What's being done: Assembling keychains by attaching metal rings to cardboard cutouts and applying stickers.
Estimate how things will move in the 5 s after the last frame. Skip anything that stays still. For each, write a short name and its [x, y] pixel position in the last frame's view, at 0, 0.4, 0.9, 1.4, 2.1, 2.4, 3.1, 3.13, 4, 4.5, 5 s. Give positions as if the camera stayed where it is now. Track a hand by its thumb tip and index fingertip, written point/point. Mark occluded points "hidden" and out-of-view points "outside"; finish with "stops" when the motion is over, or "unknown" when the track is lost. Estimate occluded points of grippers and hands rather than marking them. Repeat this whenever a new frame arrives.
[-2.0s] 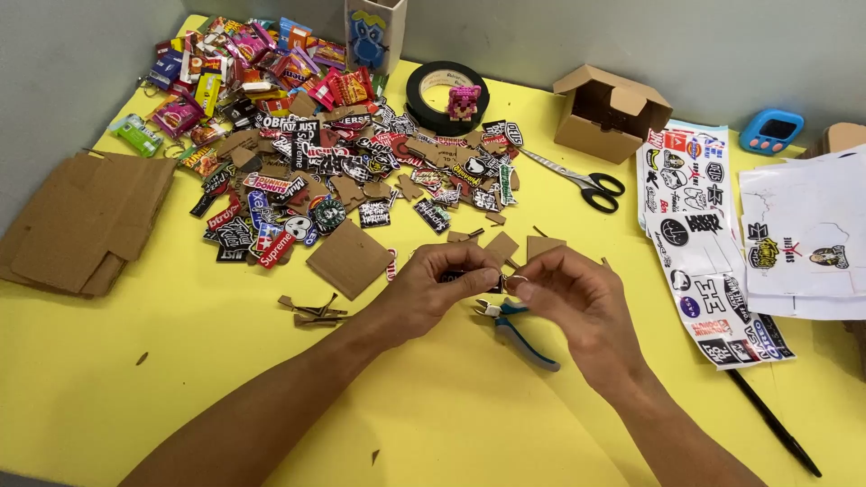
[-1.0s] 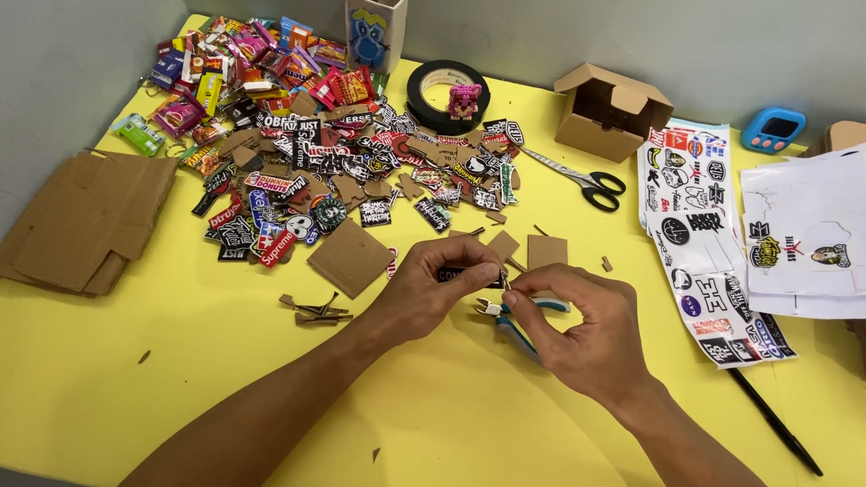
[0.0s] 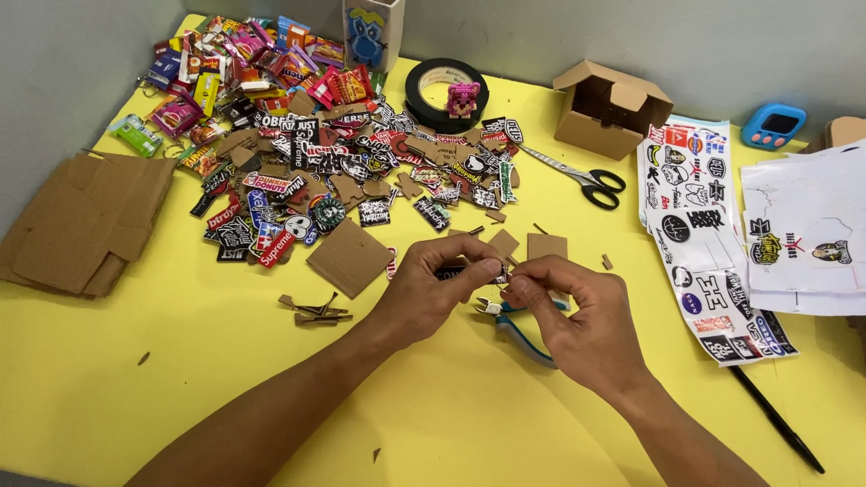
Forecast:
black Converse cardboard tag: [468, 273] [473, 272] [477, 280] [475, 285] [483, 296] [486, 301] [486, 307] [486, 307] [487, 308] stops
metal key ring: [509, 275] [507, 274] [507, 277] [505, 274] [522, 281] [531, 281] [524, 283] [524, 284] [522, 282] [513, 282] [504, 291]
left hand: [494, 263]/[501, 261] [493, 261]/[502, 265] [489, 263]/[497, 269] [490, 266]/[500, 271] [501, 283]/[510, 287] [508, 285]/[512, 296] [508, 292]/[508, 301] [508, 291]/[507, 301] [509, 293]/[503, 304] [511, 303]/[503, 308] [513, 302]/[490, 313]
right hand: [522, 279]/[505, 288] [516, 281]/[503, 284] [518, 289]/[507, 285] [509, 308]/[513, 251] [533, 274]/[526, 264] [537, 278]/[538, 267] [526, 279]/[522, 270] [526, 279]/[522, 271] [522, 274]/[520, 270] [512, 278]/[509, 269] [514, 277]/[505, 270]

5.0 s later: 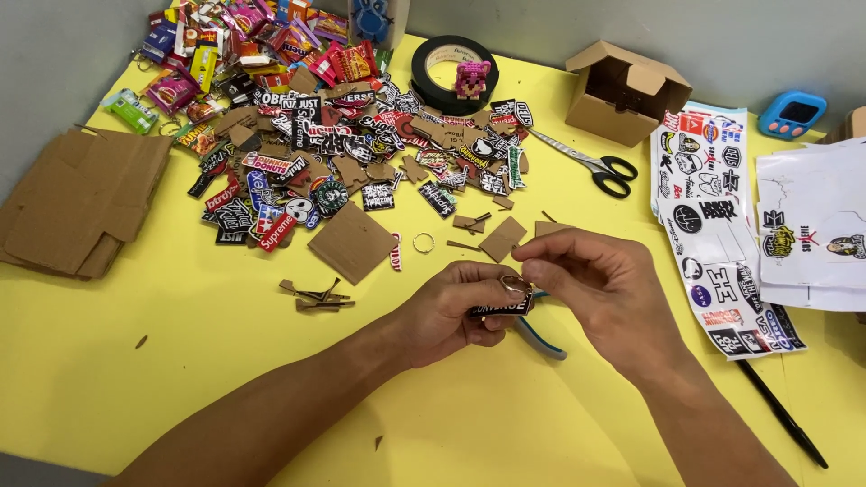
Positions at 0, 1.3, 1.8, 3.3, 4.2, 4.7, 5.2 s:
black Converse cardboard tag: [498, 308] [490, 288] [484, 281] [487, 285] stops
metal key ring: [514, 284] [526, 271] [521, 270] [527, 268] [533, 263] [532, 260] [534, 256]
left hand: [523, 296]/[499, 307] [505, 261]/[517, 290] [525, 276]/[521, 279] [510, 270]/[516, 280] stops
right hand: [525, 270]/[516, 262] [530, 269]/[532, 269] [534, 271]/[536, 271] [535, 277]/[531, 220] [551, 265]/[560, 203] [544, 261]/[559, 207] [545, 257]/[559, 208]

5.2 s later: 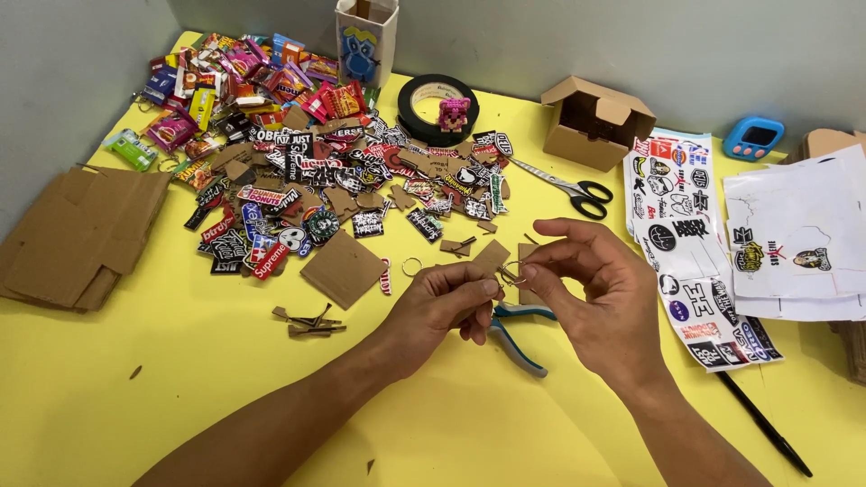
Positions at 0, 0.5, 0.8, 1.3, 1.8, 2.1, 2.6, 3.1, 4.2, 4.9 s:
black Converse cardboard tag: [468, 307] [467, 307] [467, 307] [468, 309] [473, 315] [471, 314] [465, 319] [461, 319] [453, 318] [456, 332]
metal key ring: [513, 273] [509, 273] [510, 273] [506, 274] [501, 282] [497, 284] [490, 290] [484, 289] [477, 282] [482, 304]
blue-handled pliers: [509, 327] [509, 327] [509, 327] [509, 327] [509, 327] [509, 327] [509, 327] [509, 327] [548, 293] [534, 307]
left hand: [495, 286]/[498, 296] [498, 286]/[499, 295] [496, 287]/[499, 294] [498, 289]/[500, 297] [503, 295]/[506, 302] [502, 293]/[503, 308] [495, 289]/[498, 308] [494, 285]/[498, 302] [485, 289]/[497, 292] [492, 313]/[500, 325]
right hand: [523, 274]/[533, 228] [523, 274]/[531, 229] [523, 274]/[530, 230] [515, 278]/[528, 230] [514, 283]/[526, 230] [508, 284]/[518, 237] [510, 304]/[513, 247] [529, 316]/[539, 292] [563, 303]/[543, 253] [540, 309]/[526, 269]

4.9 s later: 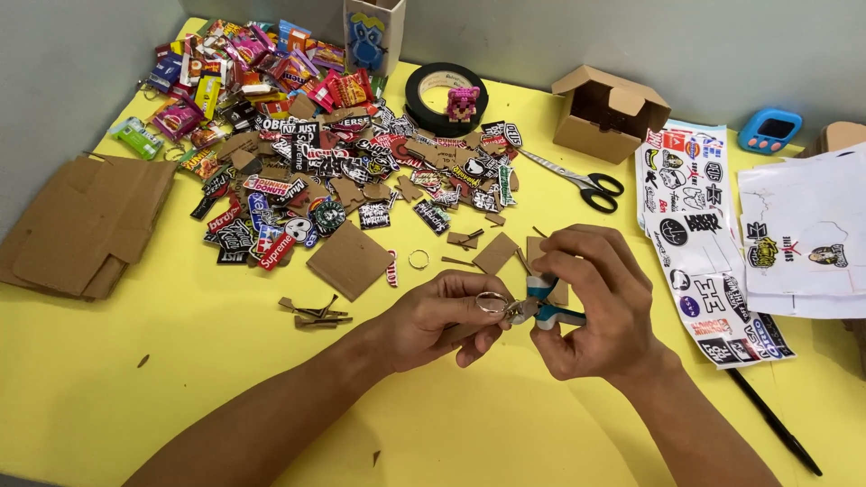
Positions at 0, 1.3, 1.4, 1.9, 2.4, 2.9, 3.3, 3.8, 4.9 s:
black Converse cardboard tag: [463, 330] [460, 304] [461, 302] [461, 302] [465, 308] [465, 307] [459, 298] [463, 301] [454, 308]
metal key ring: [490, 302] [485, 277] [484, 276] [484, 277] [487, 284] [489, 284] [482, 275] [483, 279] [480, 272]
blue-handled pliers: [544, 306] [541, 287] [541, 288] [538, 290] [541, 296] [542, 294] [545, 290] [541, 292] [560, 285]
left hand: [500, 311]/[508, 323] [494, 278]/[507, 285] [496, 276]/[507, 280] [497, 276]/[507, 279] [499, 282]/[508, 286] [500, 282]/[509, 288] [494, 275]/[503, 280] [497, 278]/[507, 281] [485, 280]/[504, 283]
right hand: [549, 307]/[536, 267] [539, 292]/[529, 263] [535, 291]/[529, 263] [529, 290]/[532, 269] [531, 296]/[538, 279] [527, 292]/[539, 265] [539, 296]/[540, 272] [527, 295]/[537, 272] [560, 284]/[552, 253]

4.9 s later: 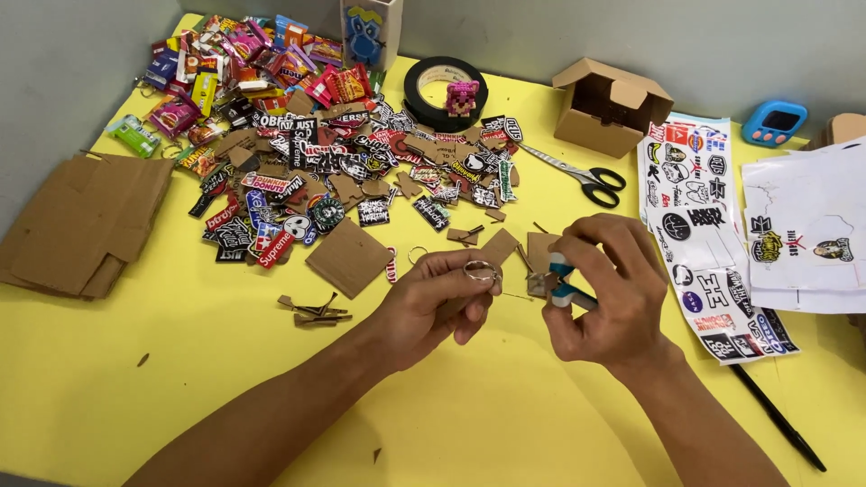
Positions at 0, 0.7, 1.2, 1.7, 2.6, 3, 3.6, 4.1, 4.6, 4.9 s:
black Converse cardboard tag: [453, 307] [459, 327] [463, 327] [464, 321] [453, 270] [461, 275] [493, 281] [485, 286] stops
metal key ring: [479, 271] [490, 298] [492, 301] [489, 296] [485, 268] [502, 272] [553, 249] [540, 257] stops
blue-handled pliers: [560, 283] [546, 304] [549, 304] [550, 305] [519, 287] [527, 295] stops
left hand: [484, 279]/[503, 281] [496, 308]/[505, 320] [500, 307]/[509, 317] [497, 300]/[507, 312] [484, 266]/[487, 266] [488, 270]/[503, 272] [500, 280]/[507, 254] [515, 283]/[523, 272] [507, 285]/[523, 269] [505, 290]/[522, 275]
right hand: [560, 282]/[552, 251] [544, 301]/[535, 270] [536, 300]/[539, 275] [545, 301]/[540, 273] [493, 304]/[507, 239] [529, 268]/[526, 259] [542, 244]/[533, 237] [533, 255]/[527, 242] stops

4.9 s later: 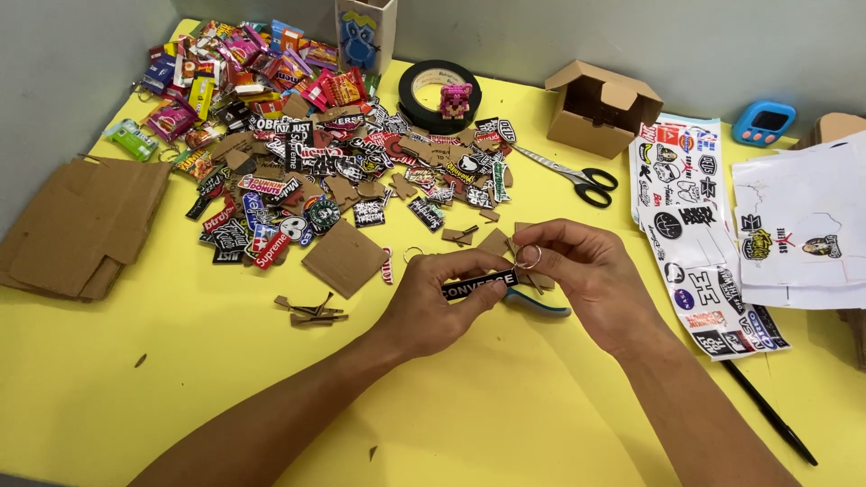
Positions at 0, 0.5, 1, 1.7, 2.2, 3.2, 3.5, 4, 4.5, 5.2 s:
black Converse cardboard tag: [479, 285] [492, 263] [464, 300] [250, 165] stops
metal key ring: [528, 254] [534, 235] [492, 254] hidden hidden hidden hidden hidden hidden hidden
blue-handled pliers: [522, 292] [522, 292] [522, 292] [522, 292] [522, 292] [584, 277] [586, 278] [586, 278] hidden hidden
sticker sheet with NASA and Oreo logos: [706, 281] [706, 281] [706, 281] [706, 281] [706, 281] [706, 281] [706, 281] [703, 278] [581, 255] [536, 330]
left hand: [498, 285]/[514, 270] [489, 283]/[502, 256] [491, 254]/[499, 258] [216, 122]/[203, 124] [223, 120]/[227, 146] [512, 269]/[504, 261] [484, 260]/[493, 244] [517, 259]/[521, 247] [547, 250]/[558, 218] [540, 268]/[552, 268]
right hand: [524, 252]/[517, 237] [544, 243]/[533, 232] [499, 267]/[494, 245] [571, 221]/[566, 209] [543, 241]/[545, 223] [568, 264]/[600, 267] [706, 235]/[704, 227] [667, 244]/[669, 243] [546, 256]/[551, 245] [568, 258]/[564, 272]

